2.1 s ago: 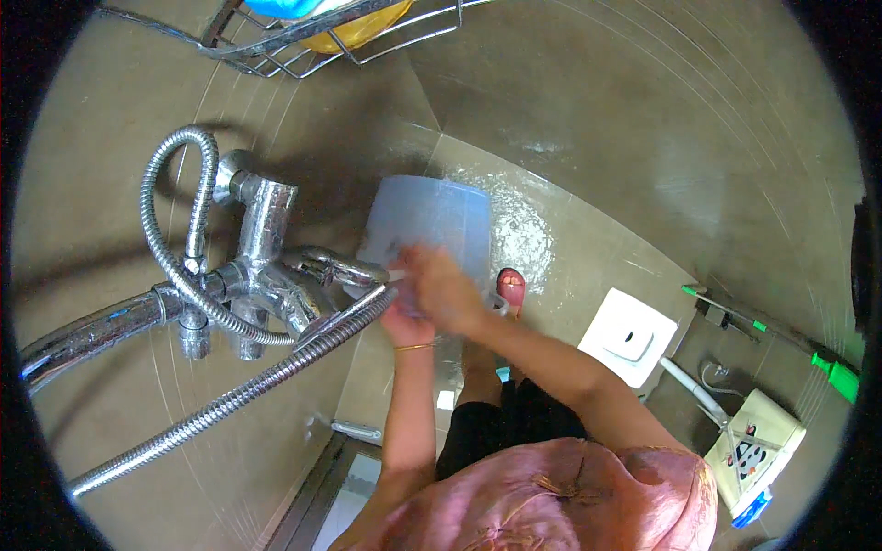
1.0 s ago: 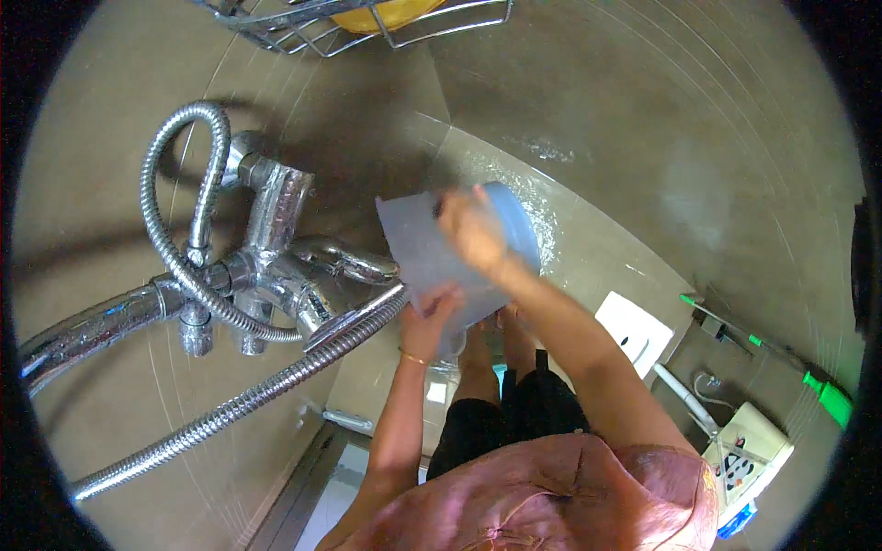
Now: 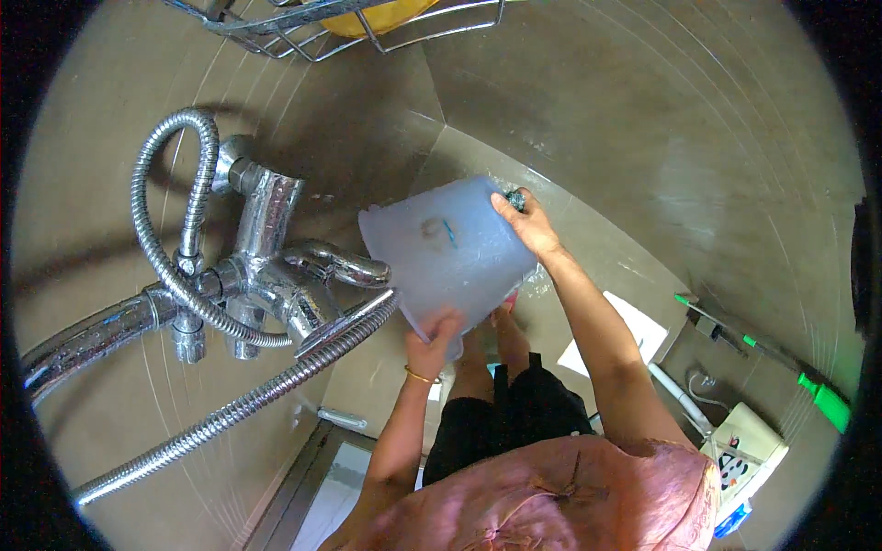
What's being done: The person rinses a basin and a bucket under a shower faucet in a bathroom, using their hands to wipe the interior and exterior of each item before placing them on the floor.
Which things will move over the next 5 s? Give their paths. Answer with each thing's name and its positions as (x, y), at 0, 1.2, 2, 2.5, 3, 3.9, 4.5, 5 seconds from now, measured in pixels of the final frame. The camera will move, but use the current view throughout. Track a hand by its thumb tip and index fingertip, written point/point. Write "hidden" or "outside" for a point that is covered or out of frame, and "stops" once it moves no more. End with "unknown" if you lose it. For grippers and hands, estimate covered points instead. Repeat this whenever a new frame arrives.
translucent pale blue plastic bucket: (448, 255) (457, 247) (439, 259) (455, 264) (440, 254) (446, 284) (470, 276) (460, 274)
steel wool scrubber: (515, 201) hidden hidden (516, 201) (429, 198) hidden hidden hidden
left hand: (448, 323)/(447, 307) (449, 311)/(436, 277) (435, 326)/(406, 291) (468, 338)/(459, 304) (457, 297)/(450, 263) (460, 310)/(449, 283) (479, 312)/(465, 282) (467, 328)/(455, 295)
right hand: (498, 198)/(509, 202) (409, 292)/(396, 266) (453, 274)/(449, 253) (493, 199)/(502, 209) (457, 255)/(455, 236) (435, 281)/(423, 261) (471, 218)/(454, 199) (502, 237)/(492, 221)

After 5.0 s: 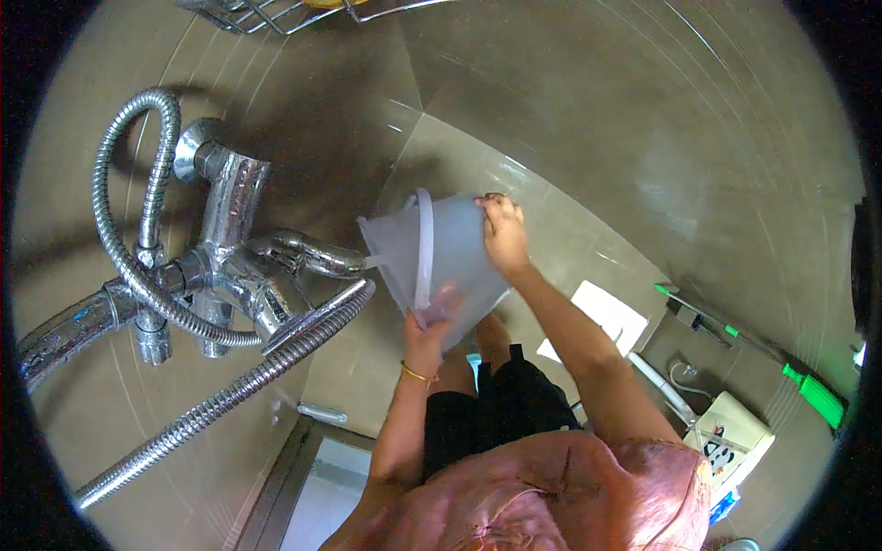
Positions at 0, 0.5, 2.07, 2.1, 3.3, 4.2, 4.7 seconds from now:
translucent pale blue plastic bucket: (444, 262) (425, 263) (478, 265) (485, 266) (448, 230) (473, 264) (457, 259)
steel wool scrubber: hidden hidden (400, 189) (402, 199) (408, 311) (436, 202) (402, 228)
left hand: (451, 318)/(438, 284) (451, 305)/(443, 278) (436, 289)/(443, 269) (440, 292)/(446, 270) (384, 257)/(420, 236) (451, 319)/(447, 281) (440, 316)/(427, 281)
right hand: (487, 224)/(477, 207) (456, 229)/(444, 209) (410, 224)/(403, 210) (409, 227)/(402, 213) (421, 309)/(411, 292) (446, 216)/(441, 211) (411, 240)/(414, 235)

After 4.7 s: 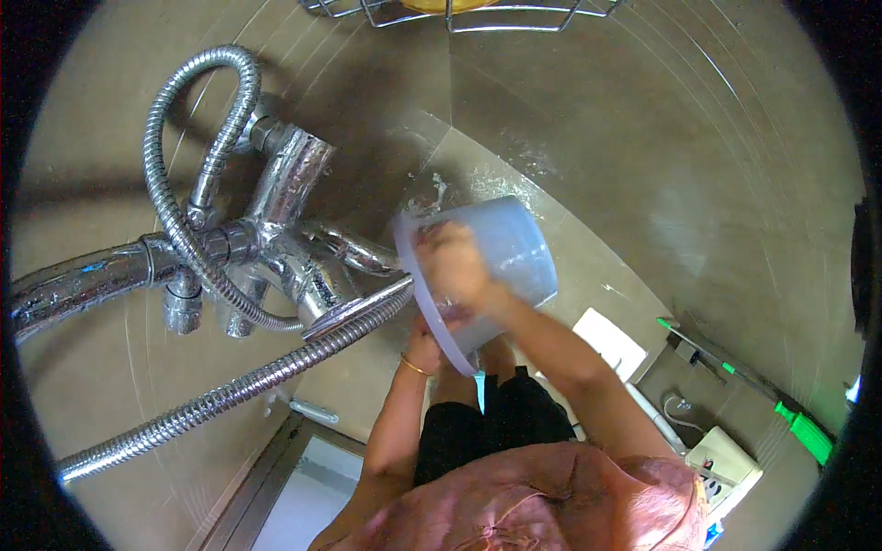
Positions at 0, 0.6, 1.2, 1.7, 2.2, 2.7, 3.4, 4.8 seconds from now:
translucent pale blue plastic bucket: (477, 273) (464, 254) (433, 247) (454, 256) (459, 265) (491, 290) (445, 271) (443, 236)
steel wool scrubber: (426, 237) hidden hidden hidden (464, 266) (513, 226) (422, 295) (438, 284)
left hand: (455, 326)/(445, 291) (440, 314)/(424, 283) (400, 300)/(405, 274) (442, 308)/(427, 275) (443, 312)/(435, 287) (462, 324)/(467, 295) (442, 304)/(434, 274) (456, 273)/(452, 246)
right hand: (434, 249)/(437, 245) (439, 277)/(430, 261) (502, 246)/(493, 240) (439, 249)/(438, 222) (464, 289)/(451, 271) (509, 223)/(507, 222) (435, 284)/(423, 265) (460, 288)/(448, 267)

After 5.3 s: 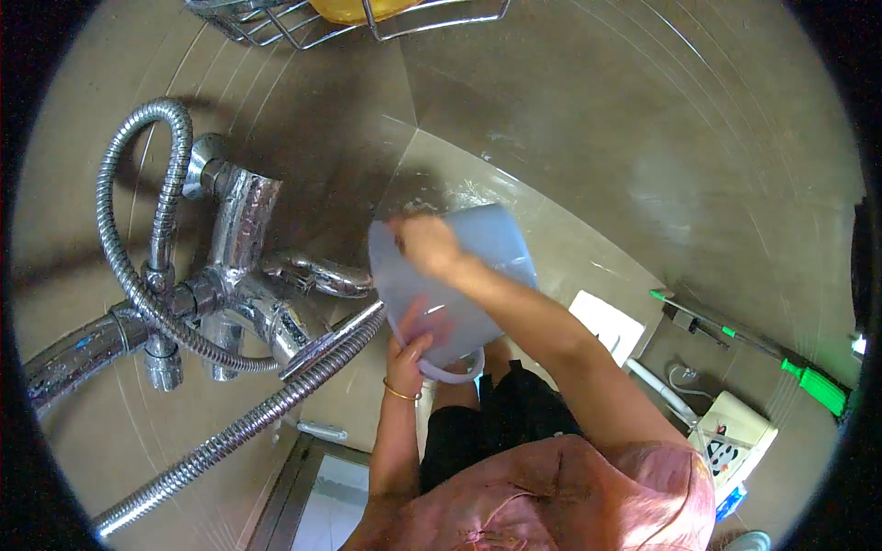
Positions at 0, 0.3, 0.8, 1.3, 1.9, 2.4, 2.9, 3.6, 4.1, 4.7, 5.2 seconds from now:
translucent pale blue plastic bucket: (449, 281) (416, 293) (412, 324) (403, 321) (391, 314) (402, 309) (406, 271) (416, 259) (461, 248) (395, 305) (385, 338)
steel wool scrubber: (398, 237) hidden hidden hidden hidden (412, 255) (484, 243) hidden hidden (454, 237) hidden
left hand: (430, 338)/(421, 301) (382, 348)/(378, 323) (345, 384)/(357, 367) (341, 382)/(351, 376) (334, 388)/(342, 374) (353, 360)/(360, 352) (379, 318)/(381, 309) (456, 326)/(461, 309) (369, 229)/(369, 230) (391, 366)/(393, 363) (388, 393)/(382, 391)
right hand: (403, 246)/(394, 236) (438, 244)/(430, 226) (402, 258)/(386, 231) (409, 241)/(391, 211) (409, 314)/(369, 298) (419, 265)/(402, 244) (494, 247)/(487, 228) (469, 245)/(473, 221) (515, 275)/(523, 249) (435, 247)/(440, 235) (344, 257)/(351, 247)

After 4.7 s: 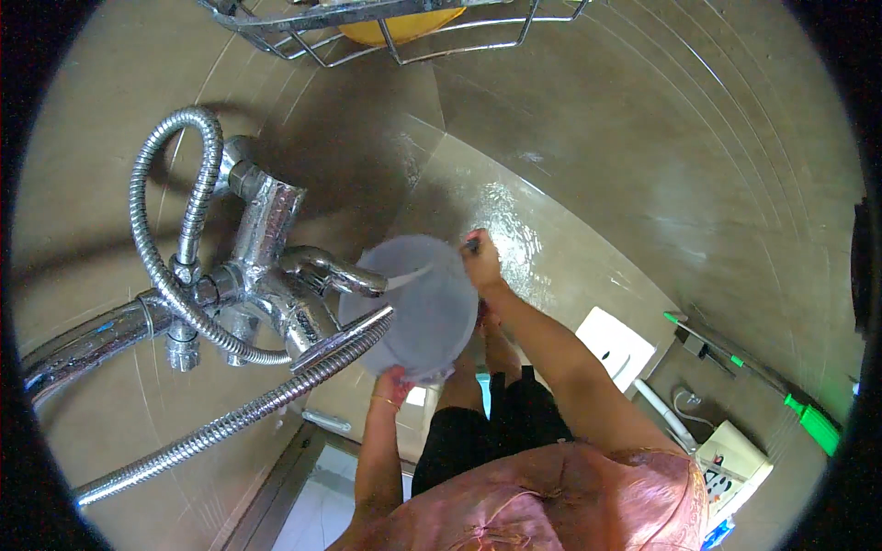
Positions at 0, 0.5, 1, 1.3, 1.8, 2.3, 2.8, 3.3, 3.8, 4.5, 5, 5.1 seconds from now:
translucent pale blue plastic bucket: (411, 306) (398, 337) (448, 306) (433, 279) (485, 268) (619, 303) hidden hidden hidden (452, 292) (453, 307) (476, 304)
steel wool scrubber: (473, 245) hidden hidden hidden hidden hidden hidden hidden hidden (479, 303) hidden hidden
left hand: (401, 365)/(403, 362) (395, 391)/(389, 388) (426, 355)/(408, 345) (425, 337)/(424, 331) (382, 250)/(385, 252) (389, 252)/(389, 243) (371, 245)/(379, 239) (392, 260)/(396, 248) (372, 268)/(375, 257) (413, 241)/(420, 239) (440, 328)/(436, 294) (449, 352)/(453, 313)
right hand: (454, 254)/(459, 242) (364, 256)/(372, 247) (389, 357)/(399, 339) (442, 333)/(442, 323) (508, 315)/(505, 315) (583, 319)/(580, 314) unknown

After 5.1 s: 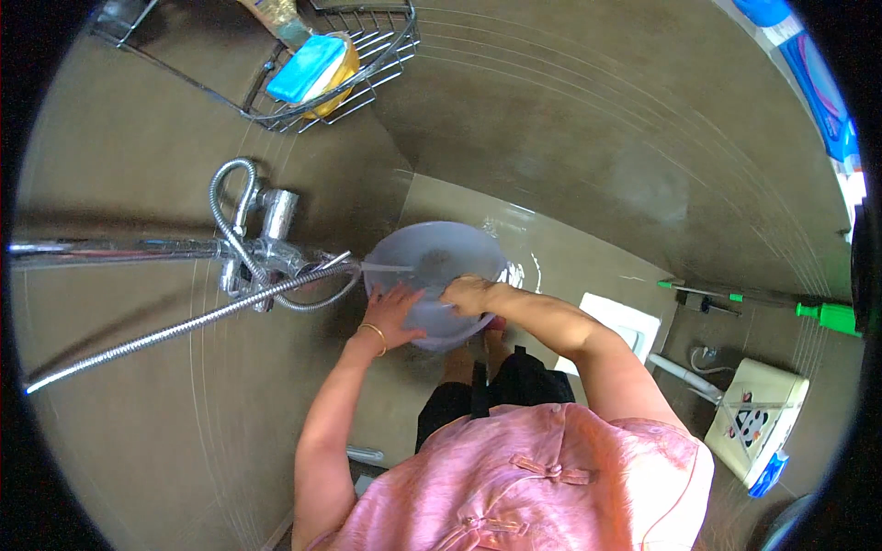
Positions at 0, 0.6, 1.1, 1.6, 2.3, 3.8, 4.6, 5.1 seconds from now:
translucent pale blue plastic bucket: (436, 282) (431, 292) (455, 245) (554, 250) (439, 290) (458, 284) (450, 332) (460, 303)
steel wool scrubber: hidden hidden hidden hidden (452, 304) (602, 173) (542, 168) (506, 167)
left hand: (420, 322)/(417, 290) (418, 329)/(422, 312) (416, 296)/(392, 262) (423, 324)/(403, 295) (429, 332)/(441, 333) (472, 343)/(466, 343) (470, 371)/(465, 370) (482, 355)/(464, 356)
right hand: (455, 312)/(451, 306) (451, 328)/(449, 320) (448, 242)/(485, 230) (514, 252)/(537, 239) (465, 327)/(467, 326) (584, 195)/(574, 186) (556, 195)/(539, 192) (521, 171)/(502, 169)

